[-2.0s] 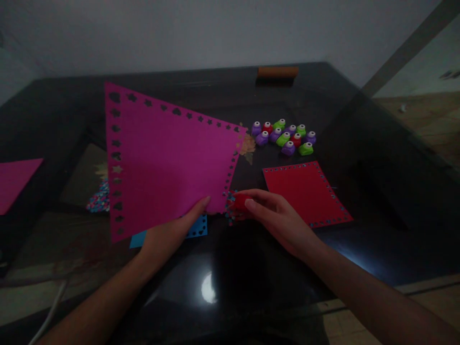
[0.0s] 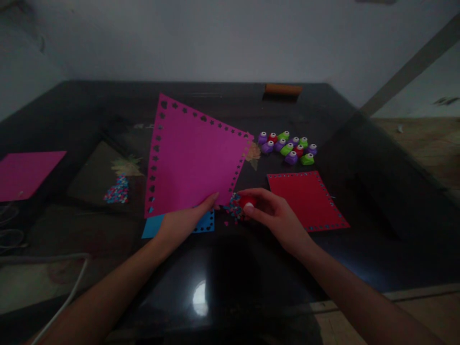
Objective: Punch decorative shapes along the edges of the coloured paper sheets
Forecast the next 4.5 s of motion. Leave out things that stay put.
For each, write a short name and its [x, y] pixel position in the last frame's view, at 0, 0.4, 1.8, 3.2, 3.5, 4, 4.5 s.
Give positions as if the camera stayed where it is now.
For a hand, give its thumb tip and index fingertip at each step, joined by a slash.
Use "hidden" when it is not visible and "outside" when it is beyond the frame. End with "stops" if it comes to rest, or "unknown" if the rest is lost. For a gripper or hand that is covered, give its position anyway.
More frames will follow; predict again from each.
pink paper sheet with punched edges: [196, 159] [195, 160] [208, 156] [254, 193] [258, 194] [307, 180] [313, 197]
red craft punch: [247, 204] [259, 197] [277, 152] [285, 148] stops
right hand: [242, 210]/[239, 194] [248, 208]/[248, 189] [273, 155]/[276, 150] [281, 193]/[277, 185] [285, 189]/[282, 186] [335, 179]/[334, 169] [335, 191]/[333, 179]

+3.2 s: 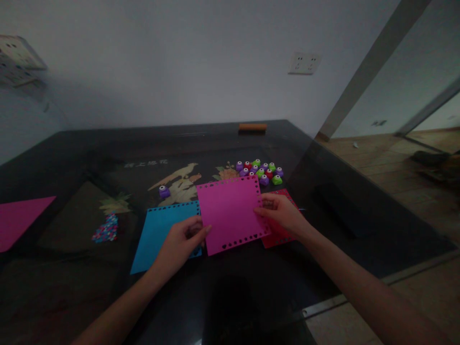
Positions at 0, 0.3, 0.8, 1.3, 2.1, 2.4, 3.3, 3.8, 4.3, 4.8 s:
pink paper sheet with punched edges: [232, 214] [235, 214] [276, 197] [283, 210] [280, 212] stops
left hand: [212, 227]/[215, 227] [214, 227]/[214, 230] [243, 257]/[248, 255] [253, 236]/[262, 227] stops
right hand: [253, 211]/[250, 205] [256, 207]/[255, 205] [293, 194]/[293, 186] [297, 204]/[297, 194] [295, 206]/[294, 196] [294, 206]/[294, 196] [294, 206]/[294, 204] stops

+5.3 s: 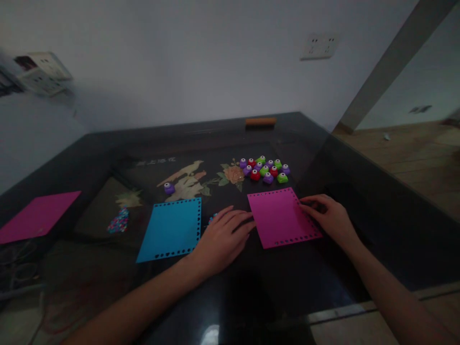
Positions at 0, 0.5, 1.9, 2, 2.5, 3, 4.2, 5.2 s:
blue paper sheet with punched edges: [173, 228] [173, 228] [172, 228] [172, 228] [170, 224] [162, 210] [190, 195] [235, 187]
left hand: [246, 234]/[257, 225] [149, 201]/[156, 194] [164, 217]/[161, 203] [165, 217]/[161, 204] [161, 212]/[158, 205] [149, 199]/[152, 194] [158, 201]/[161, 197] [184, 191]/[181, 184]
right hand: [301, 204]/[301, 201] [308, 201]/[308, 197] [191, 216]/[195, 198] [191, 215]/[195, 198] [193, 212]/[190, 196] [182, 202]/[185, 203] [203, 205]/[205, 198] [241, 200]/[240, 193]

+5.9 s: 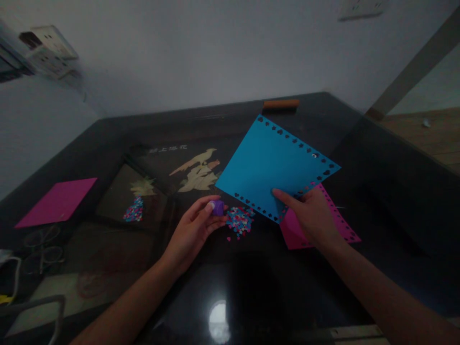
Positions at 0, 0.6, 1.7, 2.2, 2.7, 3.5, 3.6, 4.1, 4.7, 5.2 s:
blue paper sheet with punched edges: [272, 170] [268, 171] [264, 175] [264, 175] [260, 179] [256, 185] stops
left hand: [214, 204]/[217, 199] [221, 211]/[222, 206] [222, 217]/[222, 213] [224, 219]/[222, 211] [224, 218]/[223, 210] [222, 214]/[219, 216] [222, 214]/[219, 217] [223, 213]/[220, 217] [222, 213]/[220, 218] [222, 214]/[222, 211]
right hand: [272, 191]/[273, 190] [268, 195]/[273, 200] [264, 198]/[264, 195] [264, 199]/[264, 199] [263, 201]/[263, 195] [259, 204]/[258, 196] stops

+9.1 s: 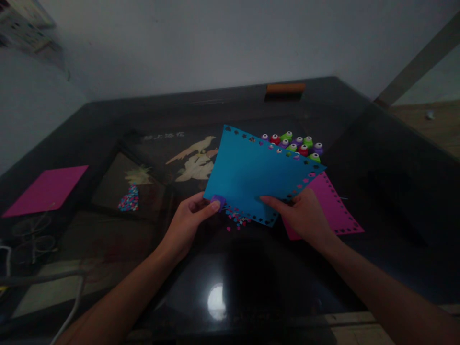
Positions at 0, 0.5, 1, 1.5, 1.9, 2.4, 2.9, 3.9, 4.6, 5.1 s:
blue paper sheet with punched edges: [257, 175] [257, 176] [257, 175] [259, 174] [258, 174] [268, 182] [271, 185] [262, 190] [252, 188] [244, 179]
purple craft punch: [218, 203] [218, 203] [217, 203] [217, 204] [218, 204] [225, 211] [225, 211] [232, 224] [231, 229] [230, 221]
left hand: [220, 203]/[221, 202] [220, 203]/[221, 203] [220, 203]/[222, 202] [220, 204]/[222, 201] [221, 204]/[223, 201] [230, 211]/[230, 209] [232, 213]/[231, 208] [235, 218]/[238, 221] [237, 230]/[238, 221] [232, 216]/[235, 217]
right hand: [261, 197]/[259, 186] [261, 197]/[259, 184] [261, 197]/[259, 187] [260, 197]/[259, 187] [261, 198]/[260, 189] [270, 208]/[268, 198] [274, 211]/[272, 214] [273, 210]/[272, 215] [276, 199]/[267, 192] [280, 186]/[269, 194]

